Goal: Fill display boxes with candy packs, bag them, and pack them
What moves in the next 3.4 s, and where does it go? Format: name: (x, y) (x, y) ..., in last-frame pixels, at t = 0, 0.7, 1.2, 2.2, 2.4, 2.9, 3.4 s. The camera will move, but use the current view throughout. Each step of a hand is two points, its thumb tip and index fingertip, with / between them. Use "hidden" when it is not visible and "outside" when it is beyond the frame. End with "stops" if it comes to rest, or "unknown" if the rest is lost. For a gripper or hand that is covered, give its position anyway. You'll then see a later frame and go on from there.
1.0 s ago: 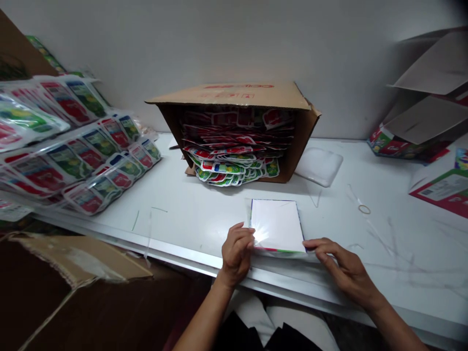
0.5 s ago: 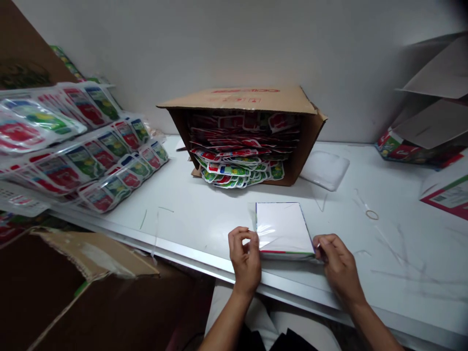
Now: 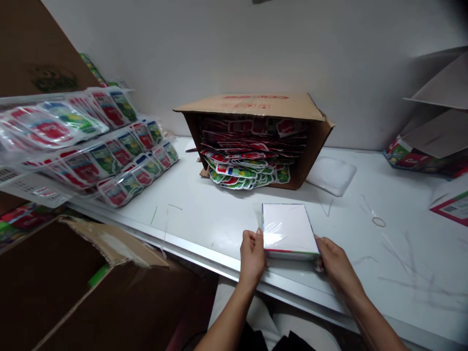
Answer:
Cola and Sprite display box in clear plastic bag: (289, 232) (286, 228) (294, 243) hidden outside outside (75, 347)
left hand: (259, 230)/(258, 242) (275, 224)/(260, 208) (280, 257)/(256, 215) unknown
right hand: (312, 236)/(316, 250) (298, 226)/(308, 209) (319, 245)/(319, 219) outside (47, 307)/(74, 268) (59, 305)/(83, 285) (58, 302)/(76, 286)

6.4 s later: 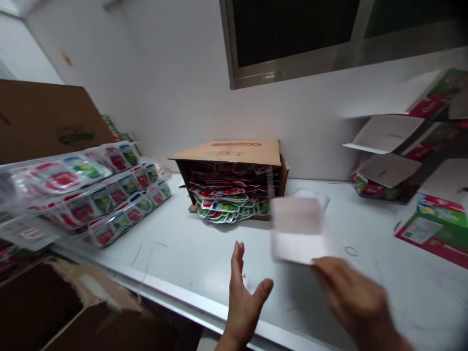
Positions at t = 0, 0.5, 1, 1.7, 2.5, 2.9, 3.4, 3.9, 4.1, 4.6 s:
display box with white interior and hinged lid: (298, 232) (241, 242) (190, 251) stops
stack of red and green candy packs: hidden hidden (253, 194) (249, 257) (248, 265) (248, 272) (249, 270) (245, 269) stops
right hand: (301, 284)/(289, 276) (255, 232)/(251, 229) (260, 206)/(260, 207) (245, 243)/(246, 250) (256, 238)/(260, 242) (253, 223)/(256, 224) (258, 220)/(258, 221) (253, 225)/(252, 228) (258, 237)/(261, 241) (229, 247)/(235, 255)

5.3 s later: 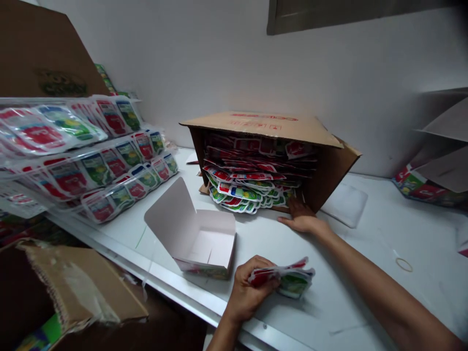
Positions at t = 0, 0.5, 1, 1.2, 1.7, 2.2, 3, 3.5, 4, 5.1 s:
left hand: (279, 284)/(274, 277) (280, 289)/(275, 282) (282, 287)/(276, 277) (281, 285)/(274, 276) (282, 286)/(277, 277) (283, 284)/(276, 273) (281, 283)/(265, 246) (284, 289)/(277, 272) stops
right hand: (279, 218)/(285, 203) (296, 234)/(294, 239) (305, 234)/(306, 245) (303, 252)/(306, 262) (284, 204)/(280, 204) (303, 226)/(308, 231) (271, 254)/(273, 261) (282, 208)/(282, 213) (309, 246)/(305, 250) (281, 205)/(278, 208)

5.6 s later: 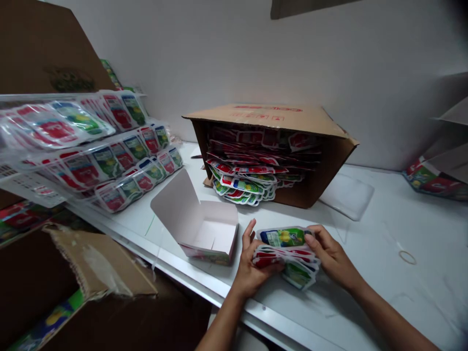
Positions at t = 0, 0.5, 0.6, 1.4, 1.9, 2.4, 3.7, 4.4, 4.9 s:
stack of red and green candy packs: (287, 260) (289, 266) (289, 265) (290, 266) (291, 271) (292, 270) (294, 272) (297, 277) (298, 275)
left hand: (283, 269)/(273, 254) (284, 272)/(268, 242) (284, 273)/(274, 254) (284, 274)/(276, 255) (285, 281)/(275, 255) (285, 282)/(276, 258) (288, 285)/(279, 254) stops
right hand: (307, 235)/(304, 237) (267, 223)/(266, 235) (273, 211)/(272, 220) (294, 195)/(292, 195) (270, 209)/(272, 213) (296, 179)/(295, 179) (287, 200)/(284, 201) (278, 182)/(276, 181) (276, 174)/(271, 175)

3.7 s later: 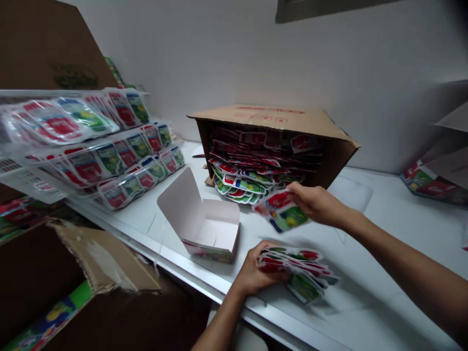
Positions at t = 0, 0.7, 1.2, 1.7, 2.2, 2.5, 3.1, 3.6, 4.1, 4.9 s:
left hand: (291, 283)/(281, 253) (290, 287)/(281, 254) (290, 286)/(280, 255) (290, 285)/(280, 254) (291, 290)/(276, 245) (292, 293)/(281, 256) (291, 286)/(266, 230) (291, 291)/(280, 254) (291, 289)/(267, 234) (293, 290)/(280, 252)
right hand: (289, 200)/(287, 201) (280, 183)/(278, 182) (278, 175)/(273, 175) (308, 241)/(301, 237) (299, 231)/(291, 234) (273, 185)/(268, 184) (276, 241)/(280, 247) (274, 181)/(270, 183) (274, 243)/(277, 249) (276, 183)/(274, 183)

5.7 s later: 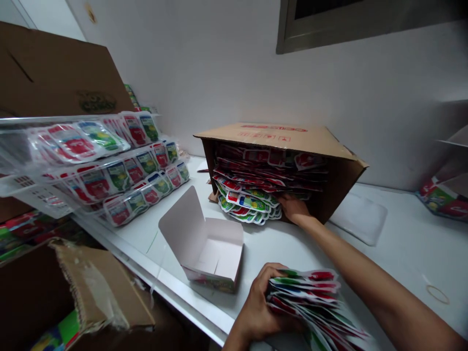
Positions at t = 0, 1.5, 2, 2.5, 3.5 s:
stack of red and green candy packs: (313, 304) (326, 313) (324, 299) (318, 281) (319, 280)
left hand: (306, 336)/(290, 283) (314, 346)/(284, 254) (317, 332)/(295, 261) (313, 329)/(294, 250) (319, 324)/(295, 251)
right hand: (284, 204)/(276, 200) outside/(363, 279) unknown

